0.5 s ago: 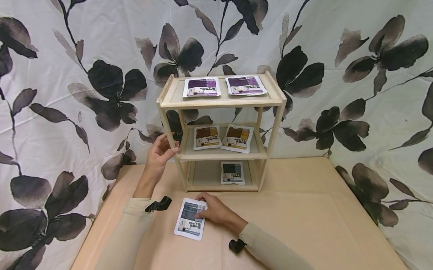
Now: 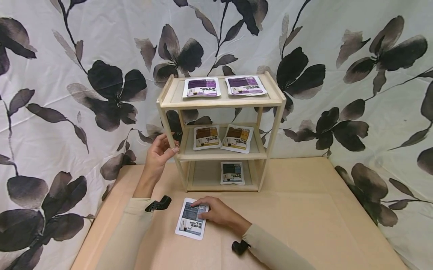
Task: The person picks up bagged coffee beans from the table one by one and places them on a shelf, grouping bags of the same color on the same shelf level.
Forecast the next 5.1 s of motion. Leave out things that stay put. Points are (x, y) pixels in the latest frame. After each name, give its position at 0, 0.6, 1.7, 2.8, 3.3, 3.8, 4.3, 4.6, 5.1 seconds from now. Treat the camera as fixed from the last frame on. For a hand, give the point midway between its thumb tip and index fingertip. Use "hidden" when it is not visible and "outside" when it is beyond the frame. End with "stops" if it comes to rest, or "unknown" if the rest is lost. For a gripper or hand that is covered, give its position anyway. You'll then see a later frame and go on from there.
white coffee bag with blue-gray label: (192, 218) (196, 216) (202, 210) (205, 191) (207, 183) (208, 178) (207, 176) (209, 173) (208, 172)
right hand: (200, 212) (204, 211) (210, 201) (215, 185) (217, 177) (218, 172) (217, 169) (220, 165) (221, 164)

